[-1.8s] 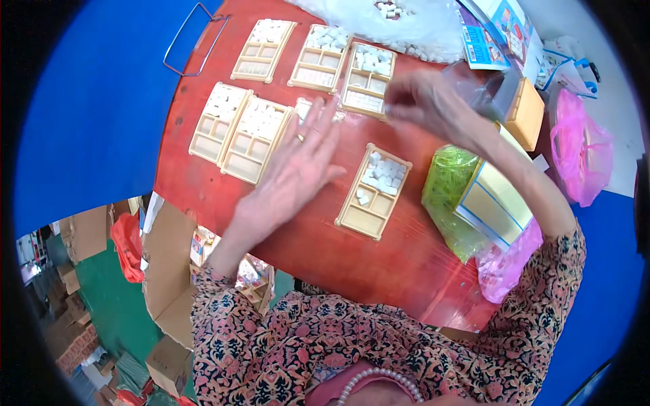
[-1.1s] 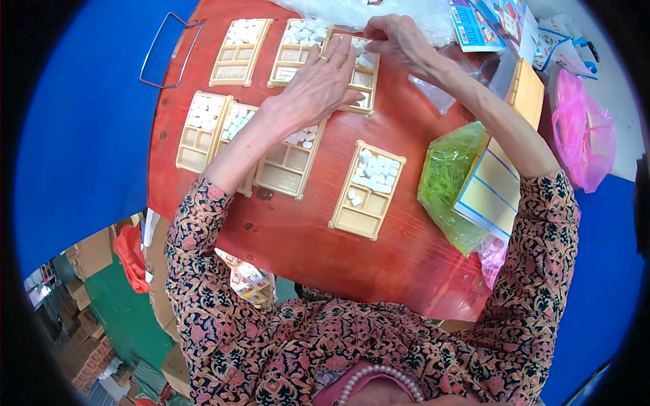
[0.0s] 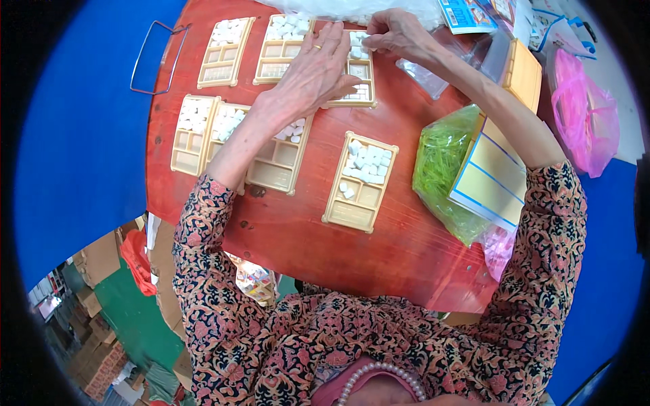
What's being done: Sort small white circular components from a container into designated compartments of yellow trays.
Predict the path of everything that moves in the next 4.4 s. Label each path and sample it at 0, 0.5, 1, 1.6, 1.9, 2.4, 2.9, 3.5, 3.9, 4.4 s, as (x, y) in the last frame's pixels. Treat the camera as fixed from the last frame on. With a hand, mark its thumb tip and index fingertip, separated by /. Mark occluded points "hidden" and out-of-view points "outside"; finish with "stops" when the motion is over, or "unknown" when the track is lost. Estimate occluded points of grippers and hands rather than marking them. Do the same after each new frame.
yellow compartment tray: (281, 49) (281, 49) (281, 49) (281, 49) (296, 70) (279, 78) stops
left hand: (356, 77)/(346, 33) (365, 82)/(358, 35) (351, 70)/(342, 45) (313, 7)/(306, 2) (324, 47)/(311, 24) (284, 50)/(285, 39) (237, 40)/(242, 31) (245, 38)/(231, 15) (244, 21)/(242, 9) (240, 18)/(240, 10)
right hand: (365, 40)/(373, 38) (367, 42)/(375, 41) (349, 21)/(358, 22) outside outside (314, 35)/(312, 27) (313, 46)/(312, 41) (307, 34)/(310, 33) (314, 27)/(320, 30) (305, 29)/(301, 35)

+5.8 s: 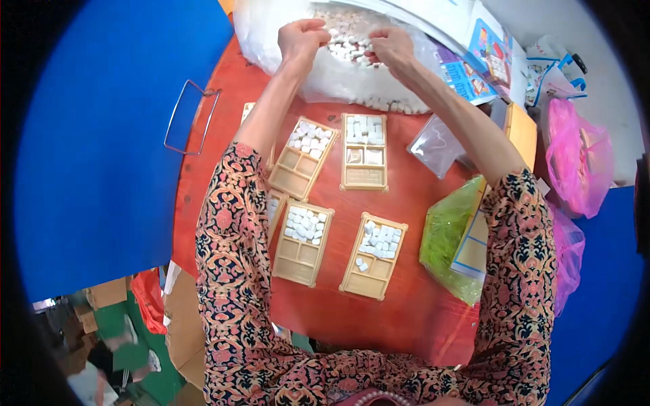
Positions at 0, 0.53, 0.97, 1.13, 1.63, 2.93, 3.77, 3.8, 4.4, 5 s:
small white pieces: hidden hidden hidden hidden (353, 57) hidden (286, 111) (286, 112) hidden hidden
left hand: (329, 35)/(325, 25) (324, 38)/(325, 32) (271, 130)/(262, 111) (282, 140)/(263, 108) (282, 140)/(264, 107) (292, 154)/(273, 113) unknown
right hand: (369, 42)/(365, 40) (353, 45)/(353, 46) (365, 65)/(363, 66) (366, 69)/(364, 71) (355, 56)/(355, 58) (289, 99)/(289, 100) (287, 111)/(283, 104) (286, 111)/(284, 104) (284, 113)/(279, 109) (292, 108)/(293, 111)

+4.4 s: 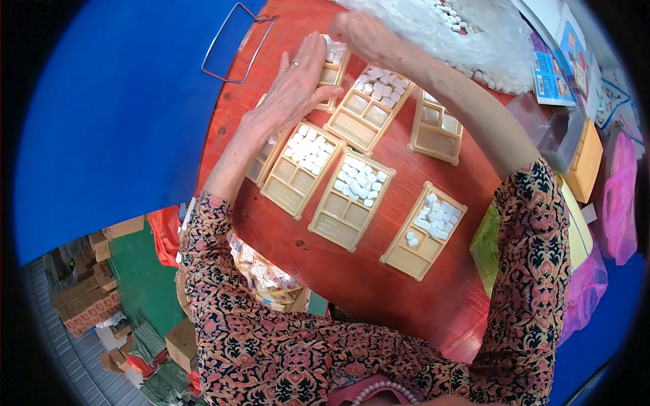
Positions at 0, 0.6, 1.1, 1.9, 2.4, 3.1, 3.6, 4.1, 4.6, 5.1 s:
small white pieces: hidden hidden hidden (376, 65) (385, 62) (411, 68) (399, 78) (389, 76) (417, 82) (445, 89)
left hand: (343, 89)/(324, 41) (345, 87)/(327, 39) (370, 119)/(361, 62) (376, 123)/(366, 68) (374, 126)/(363, 71) (378, 117)/(360, 65) (371, 102)/(367, 85) (369, 67)/(361, 62) (367, 71)/(356, 67) (399, 126)/(402, 67)
right hand: (339, 38)/(333, 32) (350, 34)/(350, 38) (380, 57)/(375, 53) (386, 67)/(383, 60) (390, 65)/(396, 63) (414, 70)/(418, 73) (404, 79)/(407, 76) (387, 76)/(384, 72) (402, 68)/(410, 67) (451, 86)/(450, 79)

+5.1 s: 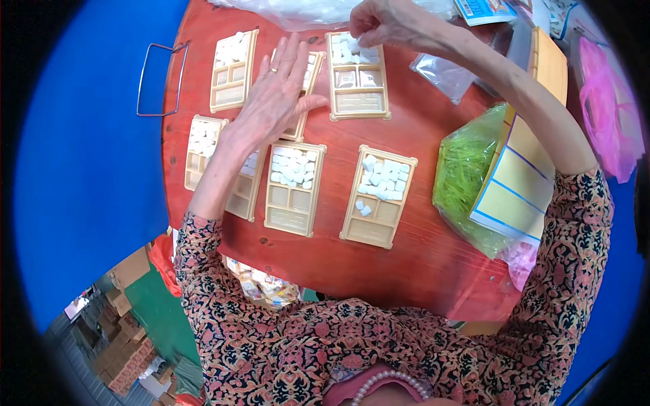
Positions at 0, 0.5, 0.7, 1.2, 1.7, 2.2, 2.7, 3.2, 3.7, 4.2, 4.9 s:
yellow compartment tray: (357, 75) (356, 75) (358, 75) (353, 74) (344, 77) (343, 75) (339, 81) stops
yellow compartment tray: (294, 93) (262, 102) stops
small white pieces: (356, 43) hidden hidden hidden hidden (350, 54) (361, 41) (371, 41) (376, 144) (360, 152) (358, 153)
left hand: (324, 98)/(303, 41) (353, 113)/(344, 56) (353, 113)/(343, 56) (353, 110)/(341, 51) (352, 105)/(336, 45) (348, 101)/(336, 43) (343, 100)/(340, 48) (354, 92)/(360, 41) unknown
right hand: (361, 37)/(359, 30) (352, 47)/(349, 42) (354, 46)/(351, 44) (354, 44)/(348, 42) (366, 54)/(359, 48) (358, 45)/(350, 36) (366, 40)/(369, 33) (374, 42)/(380, 35) (382, 148)/(383, 137) (368, 144)/(367, 135) (370, 136)/(378, 135)

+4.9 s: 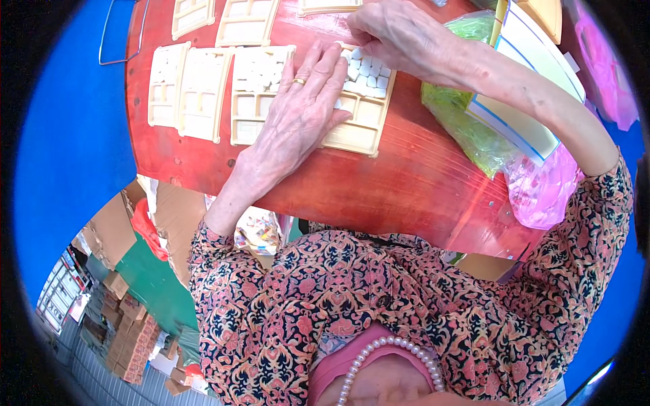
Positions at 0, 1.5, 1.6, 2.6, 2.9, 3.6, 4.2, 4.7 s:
small white pieces: (356, 53) (363, 59) (363, 57) (310, 29) (263, 65) (259, 69) (277, 18) (266, 70)
left hand: (342, 113)/(345, 59) (341, 98)/(348, 52) (348, 99)/(345, 54) (264, 78)/(256, 70) (269, 83)/(260, 72) (254, 81)/(251, 80) (283, 101)/(259, 63) (287, 114)/(273, 79)
right hand: (369, 37)/(378, 35) (375, 59)/(385, 50) (375, 53)/(385, 50) (313, 25)/(324, 25) (271, 55)/(266, 51) (264, 71)/(259, 63) (276, 27)/(284, 28) (271, 70)/(263, 63)

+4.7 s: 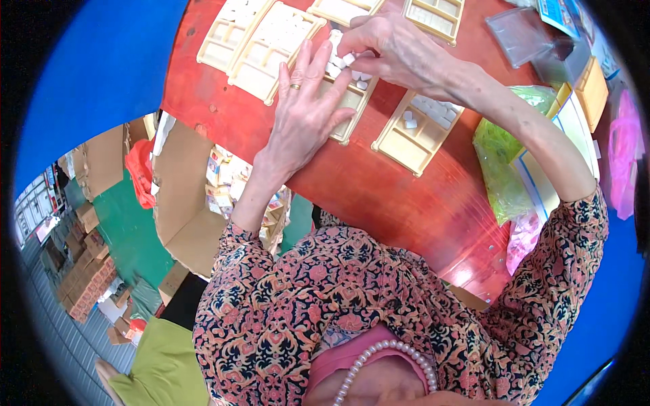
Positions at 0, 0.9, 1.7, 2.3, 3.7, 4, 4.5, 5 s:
small white pieces: (348, 60) hidden (357, 50) (367, 43) (358, 56) (351, 60) hidden hidden
left hand: (350, 111)/(350, 71) (344, 91)/(346, 66) (356, 101)/(355, 70) (356, 99)/(355, 70) (354, 97)/(352, 77) (353, 97)/(350, 74) (350, 94)/(352, 62) (360, 108)/(354, 62)
right hand: (354, 63)/(347, 51) (363, 45)/(366, 39) (373, 52)/(373, 48) (376, 46)/(377, 40) (368, 56)/(364, 50) (373, 69)/(367, 59) (374, 73)/(375, 66) (379, 60)/(380, 54)

